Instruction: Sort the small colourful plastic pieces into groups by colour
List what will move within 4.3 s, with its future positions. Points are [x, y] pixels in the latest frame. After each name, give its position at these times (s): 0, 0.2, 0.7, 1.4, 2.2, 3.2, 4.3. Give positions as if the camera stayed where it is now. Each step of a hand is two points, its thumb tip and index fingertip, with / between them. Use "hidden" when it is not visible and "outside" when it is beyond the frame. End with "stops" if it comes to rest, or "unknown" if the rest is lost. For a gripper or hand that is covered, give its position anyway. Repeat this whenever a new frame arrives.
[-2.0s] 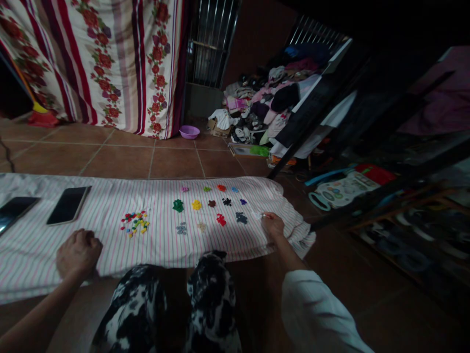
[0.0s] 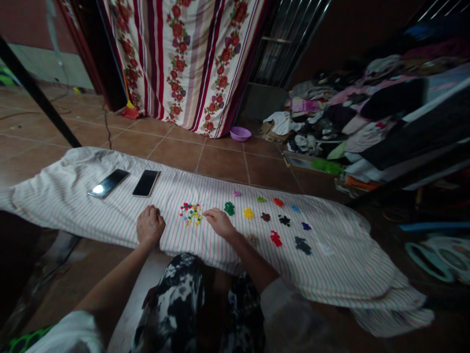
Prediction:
small white plastic piece: hidden hidden hidden hidden [192, 205] [244, 209] [308, 235]
right hand: [209, 217]/[201, 216] [200, 214]/[192, 214] [197, 206]/[191, 206] [192, 209]/[190, 210] [194, 210]/[192, 207] [247, 213]/[241, 208] [310, 239]/[305, 235]

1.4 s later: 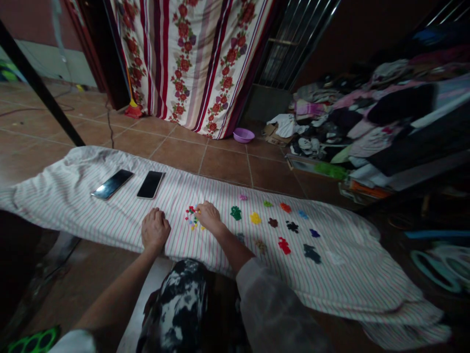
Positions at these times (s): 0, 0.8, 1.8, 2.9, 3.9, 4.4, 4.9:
small white plastic piece: hidden [197, 208] [251, 214] [318, 243] [344, 263] hidden hidden
right hand: [198, 213]/[196, 213] [199, 214]/[197, 210] [255, 218]/[249, 213] [321, 248]/[315, 244] [348, 271]/[340, 263] [347, 271]/[341, 260] [319, 241]/[315, 233]

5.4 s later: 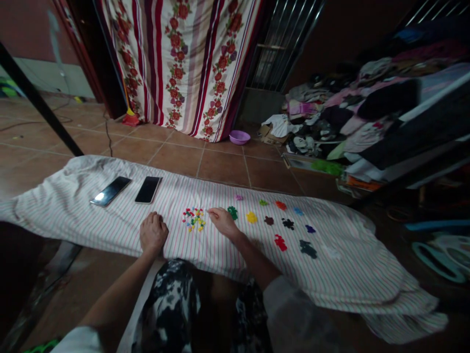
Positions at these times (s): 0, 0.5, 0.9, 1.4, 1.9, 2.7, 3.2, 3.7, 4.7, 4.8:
small white plastic piece: hidden hidden [198, 206] [200, 207] [210, 208] [296, 229] [341, 264] hidden hidden hidden
right hand: [212, 215]/[207, 213] [201, 211]/[197, 209] [201, 210]/[198, 209] [203, 211]/[199, 208] [212, 212]/[207, 210] [296, 233]/[293, 230] [343, 267]/[338, 260] [344, 268]/[338, 260] [339, 257]/[338, 252] [326, 247]/[325, 242]

